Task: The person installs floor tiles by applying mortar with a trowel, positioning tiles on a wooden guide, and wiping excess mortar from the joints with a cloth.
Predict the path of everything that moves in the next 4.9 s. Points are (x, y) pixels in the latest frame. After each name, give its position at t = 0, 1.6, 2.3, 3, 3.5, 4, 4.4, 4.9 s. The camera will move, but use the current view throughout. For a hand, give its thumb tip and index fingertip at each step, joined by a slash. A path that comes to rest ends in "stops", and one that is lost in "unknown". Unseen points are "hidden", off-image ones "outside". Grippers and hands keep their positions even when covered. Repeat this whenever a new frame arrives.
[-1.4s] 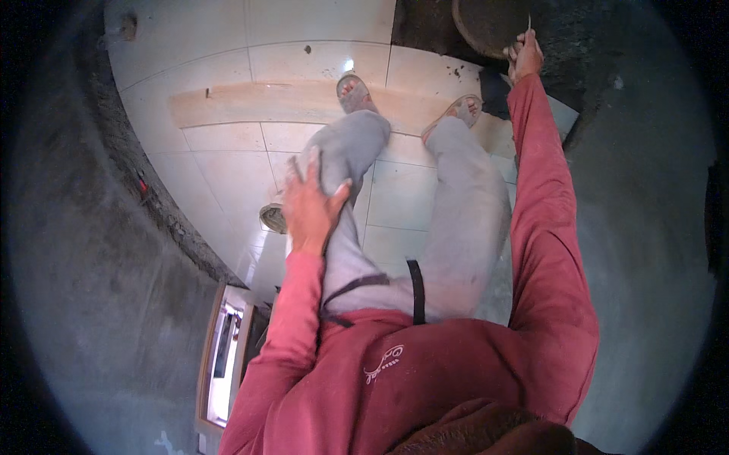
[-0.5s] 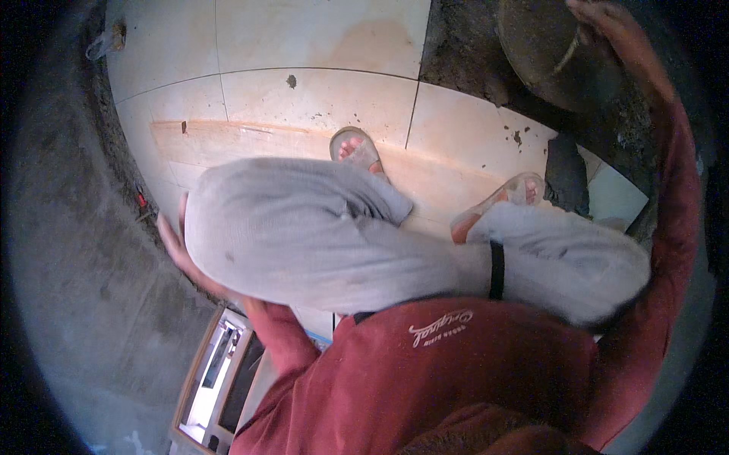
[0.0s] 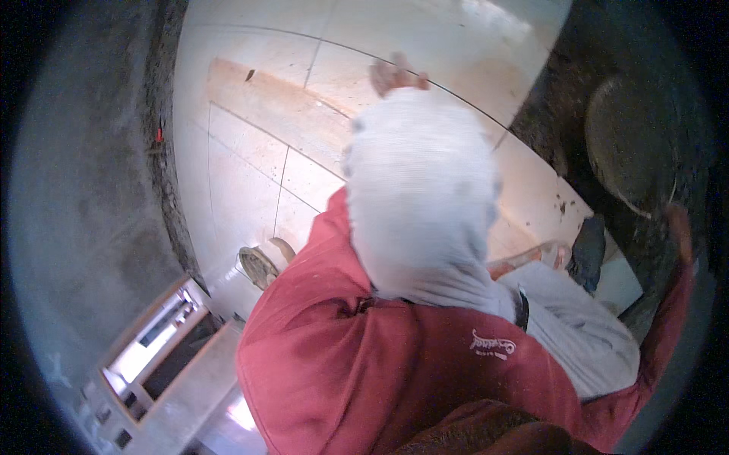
left hand: (403, 94)/(387, 73) (429, 49)/(400, 25) (431, 52)/(403, 25) (435, 47)/(409, 23) (433, 48)/(412, 26) (396, 41)/(357, 31) (397, 45)/(357, 34) (315, 74)/(297, 72)
right hand: (664, 183)/(659, 185) outside (494, 20)/(495, 1) (479, 25)/(486, 3) (471, 35)/(474, 11) (485, 47)/(486, 23) (445, 27)/(442, 5) (459, 23)/outside

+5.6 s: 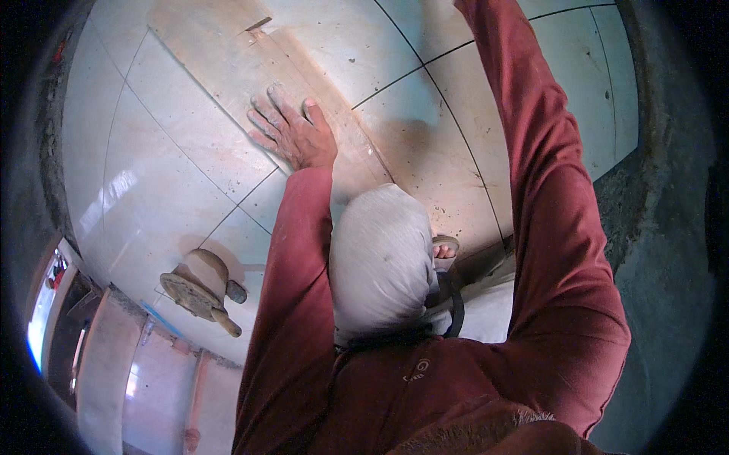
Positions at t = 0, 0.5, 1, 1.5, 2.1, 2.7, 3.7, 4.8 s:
left hand: (312, 101)/(271, 89) (317, 105)/(275, 93) (315, 105)/(272, 93) (304, 105)/(267, 95) (300, 104)/(264, 94) (295, 105)/(258, 96) (287, 109)/(248, 109) (305, 116)/(264, 105)
right hand: outside outside outside outside outside (507, 0)/outside (580, 54)/(590, 56) (479, 100)/(505, 82)

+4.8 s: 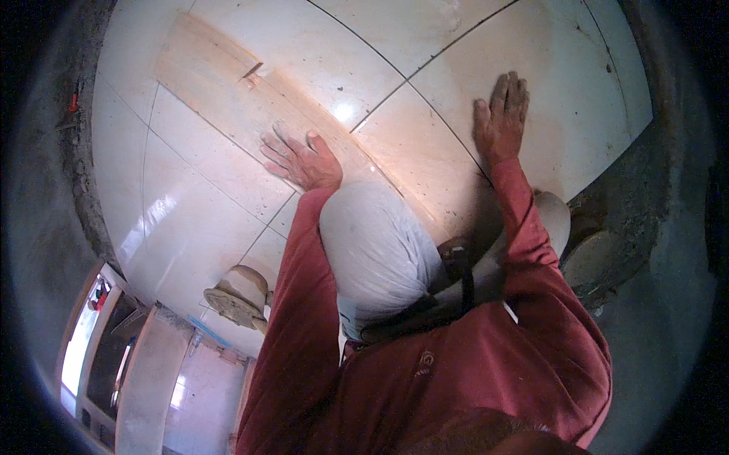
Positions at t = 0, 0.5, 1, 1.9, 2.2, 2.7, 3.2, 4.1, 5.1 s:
right hand: (471, 77)/(495, 54) (478, 79)/(503, 56) outside outside outside (408, 145)/(400, 120) (401, 144)/(394, 119) (621, 266)/(624, 263) (567, 261)/(574, 257)

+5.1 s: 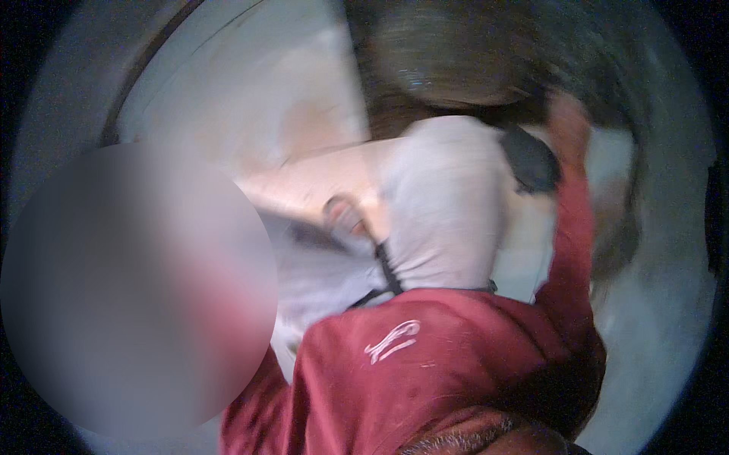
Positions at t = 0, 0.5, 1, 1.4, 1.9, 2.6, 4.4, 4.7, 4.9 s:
wooden-handled trowel: (311, 354) (311, 354) (311, 354) (305, 351) (205, 274) (265, 81) outside outside outside
left hand: (196, 197)/(194, 182) (299, 253)/(298, 243) (317, 358)/(316, 355) (304, 360)/(306, 362) (224, 287)/(229, 283) (260, 143)/(254, 130) (217, 200)/(213, 204) (243, 149)/(236, 144) (257, 97)/(241, 92)
right hand: (553, 109)/(554, 94) (512, 11)/outside outside outside (335, 12)/(330, 10) (251, 119)/(262, 120) outside outside outside

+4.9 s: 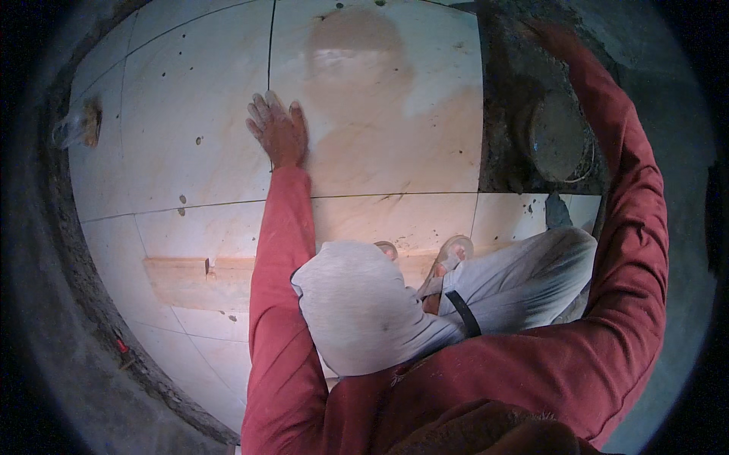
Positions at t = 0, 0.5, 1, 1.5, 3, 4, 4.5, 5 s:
wooden-handled trowel: (513, 27) (566, 36) outside hidden outside (96, 123) (101, 122) hidden
left hand: (295, 106)/(268, 92) (301, 108)/(267, 96) (301, 109)/(267, 97) (301, 113)/(268, 101) (291, 120)/(267, 105) (186, 248)/(172, 266) (189, 257)/(175, 273) (188, 251)/(173, 267)
right hand: (530, 35)/(527, 19) (584, 50)/(589, 40) outside outside outside (99, 96)/(100, 81) (101, 99)/(97, 95) (109, 82)/(106, 78)

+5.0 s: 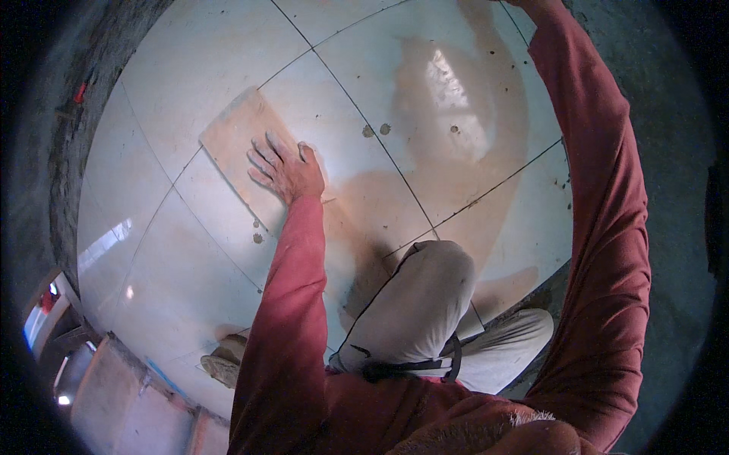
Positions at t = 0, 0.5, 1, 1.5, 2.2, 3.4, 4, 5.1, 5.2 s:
wooden-handled trowel: hidden hidden hidden hidden hidden (476, 218) (544, 166) (536, 44) (542, 40)

